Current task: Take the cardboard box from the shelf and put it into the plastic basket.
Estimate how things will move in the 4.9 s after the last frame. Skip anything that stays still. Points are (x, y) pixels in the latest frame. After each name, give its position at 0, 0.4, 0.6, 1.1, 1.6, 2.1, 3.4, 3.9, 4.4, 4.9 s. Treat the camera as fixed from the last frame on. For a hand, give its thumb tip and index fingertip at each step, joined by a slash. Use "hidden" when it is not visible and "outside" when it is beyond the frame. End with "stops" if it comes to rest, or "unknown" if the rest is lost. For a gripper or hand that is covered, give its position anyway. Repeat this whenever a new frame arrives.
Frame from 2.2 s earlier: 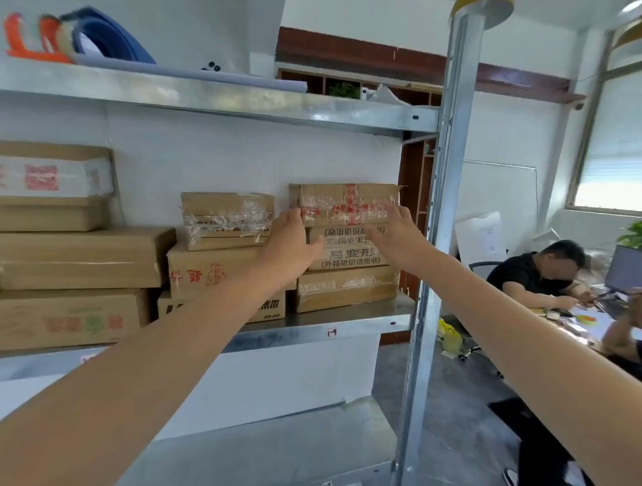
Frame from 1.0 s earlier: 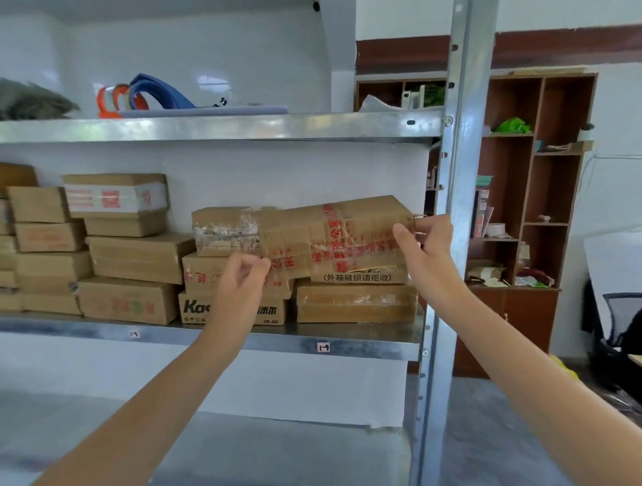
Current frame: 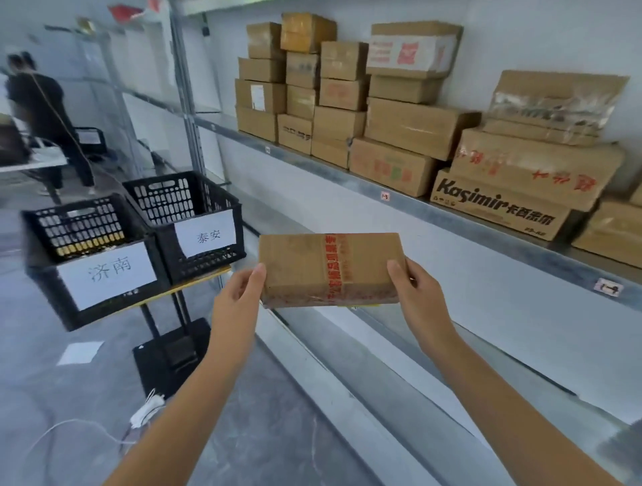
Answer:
cardboard box with red-printed tape and yellow note: (332, 269) (231, 269) (203, 267) (180, 246) (197, 210) (203, 198) (172, 193) (166, 202) (160, 219) (160, 225)
left hand: (257, 263)/(271, 273) (159, 271)/(168, 273) (134, 275)/(138, 271) (121, 269)/(122, 256) (146, 205)/(156, 213) (165, 186)/(162, 193) (158, 183)/(144, 182) (165, 192)/(155, 188) (160, 205)/(143, 205) (161, 205)/(144, 201)
right hand: (392, 259)/(384, 254) (287, 256)/(286, 258) (249, 245)/(258, 257) (223, 215)/(223, 234) (233, 195)/(233, 193) (226, 182)/(222, 195) (173, 186)/(174, 199) (166, 194)/(171, 210) (158, 208)/(167, 228) (159, 220)/(167, 230)

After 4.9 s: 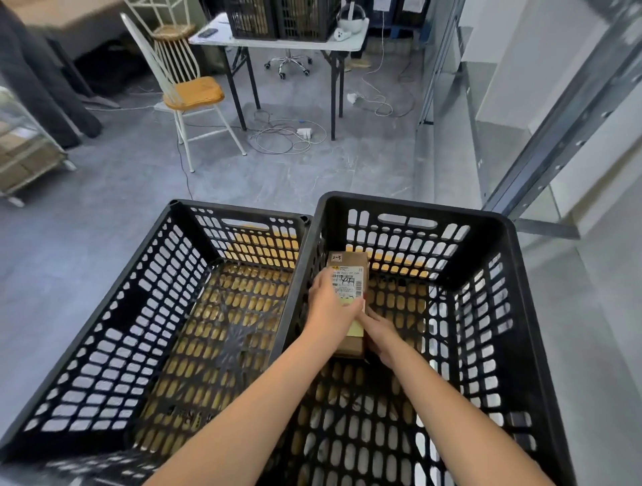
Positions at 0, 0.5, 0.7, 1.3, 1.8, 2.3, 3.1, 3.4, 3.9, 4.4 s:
cardboard box with red-printed tape and yellow note: (348, 301) (346, 308) (341, 316) stops
left hand: (357, 299)/(335, 266) (351, 291)/(335, 254) (355, 281)/(345, 239) (343, 287)/(340, 223) outside/(389, 378) unknown
right hand: (347, 302)/(359, 305) (358, 293)/(355, 302) (392, 272)/(400, 263) (398, 304)/(431, 266) outside unknown

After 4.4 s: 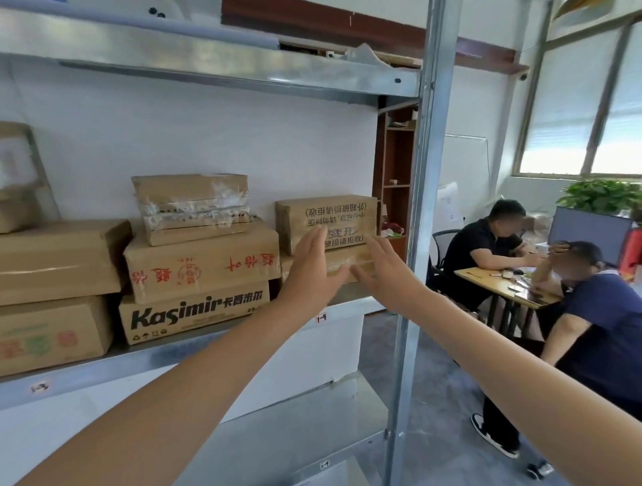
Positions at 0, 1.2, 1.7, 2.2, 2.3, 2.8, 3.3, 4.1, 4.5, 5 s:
cardboard box with black print and green note: (327, 222) (364, 197) (367, 252) (247, 388) (186, 453) hidden hidden hidden hidden hidden
left hand: (349, 261)/(323, 224) (324, 221)/(318, 201) (328, 254)/(300, 268) outside/(116, 459) outside unknown
right hand: (351, 266)/(364, 236) (392, 202)/(394, 192) (407, 229)/(403, 246) (311, 322)/(299, 321) (275, 348)/(267, 364) outside unknown

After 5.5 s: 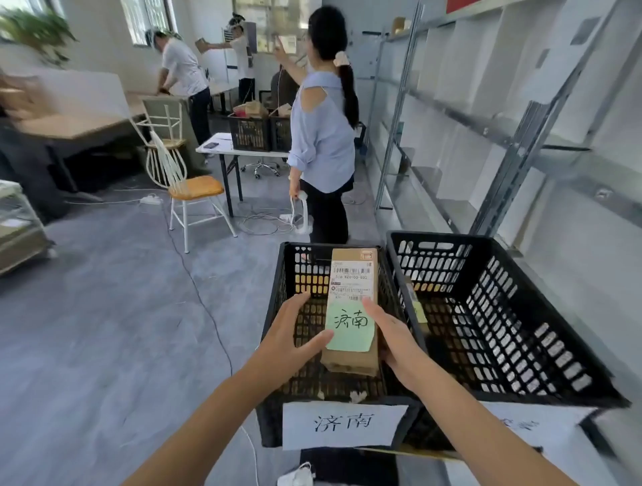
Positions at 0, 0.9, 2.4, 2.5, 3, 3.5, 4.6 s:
cardboard box with black print and green note: (352, 311) (311, 299) (299, 311) (299, 311) (299, 311) (299, 311) hidden
left hand: (331, 331)/(310, 290) (318, 298)/(296, 286) (309, 295)/(300, 271) (313, 303)/(304, 277) (391, 328)/(385, 287) outside/(591, 420) unknown
right hand: (361, 303)/(353, 309) (314, 291)/(314, 300) (327, 279)/(330, 264) (336, 291)/(343, 273) (414, 327)/(422, 291) outside unknown

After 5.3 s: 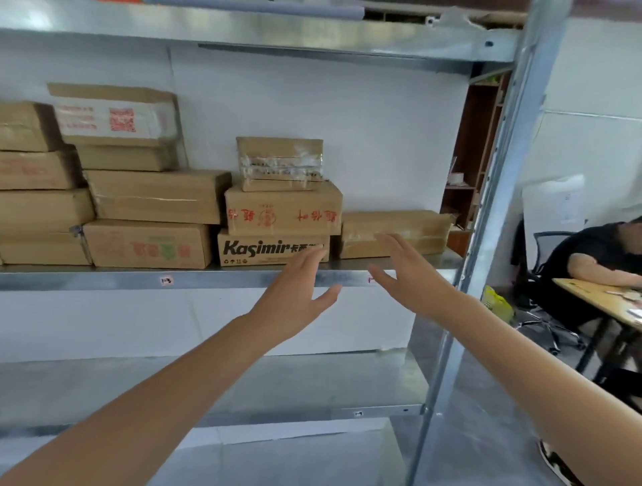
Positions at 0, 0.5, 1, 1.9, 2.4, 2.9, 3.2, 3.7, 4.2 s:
long cardboard box with blue note: (393, 233) (393, 233) (393, 232) (406, 197) (409, 168) (409, 214) (377, 282) (259, 394) outside
left hand: (339, 285)/(327, 246) (381, 265)/(345, 236) (363, 252)/(354, 238) (373, 212)/(367, 181) (341, 181)/(341, 189) (364, 199)/(339, 210) (306, 282)/(303, 286) (170, 448)/(179, 438) outside
right hand: (369, 266)/(374, 238) (419, 228)/(441, 202) (429, 216)/(440, 227) (443, 189)/(456, 213) (462, 163)/(476, 173) (482, 201)/(483, 215) (447, 267)/(448, 269) (326, 346)/(319, 340) (163, 420)/(181, 448)

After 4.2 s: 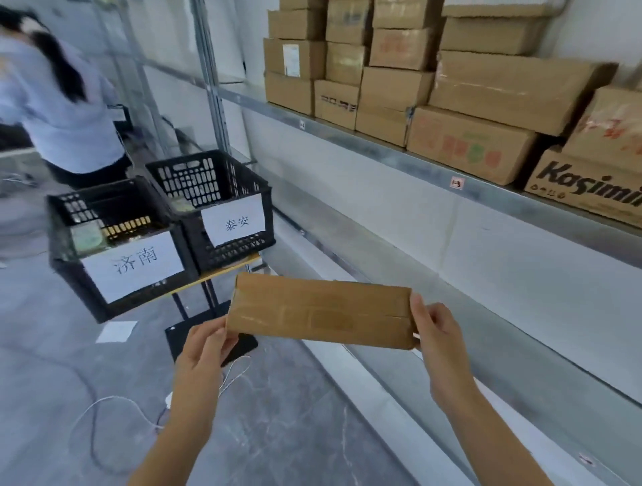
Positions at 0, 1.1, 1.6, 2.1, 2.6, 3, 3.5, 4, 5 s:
long cardboard box with blue note: (323, 311) (107, 277) (124, 193) (124, 171) (109, 179) (103, 204) (111, 224) (114, 229) (105, 224)
left hand: (220, 331)/(238, 322) (61, 261)/(69, 273) (72, 185)/(84, 187) (84, 197)/(82, 192) (83, 202)/(79, 200) (80, 207)/(78, 205) (84, 220)/(81, 218) (87, 222)/(84, 218) (108, 172)/(103, 161)
right hand: (416, 292)/(413, 322) (154, 268)/(170, 290) (152, 200)/(156, 219) (141, 183)/(140, 197) (119, 190)/(123, 203) (113, 211)/(117, 222) (119, 232)/(127, 242) (125, 237)/(136, 242) (141, 159)/(146, 147)

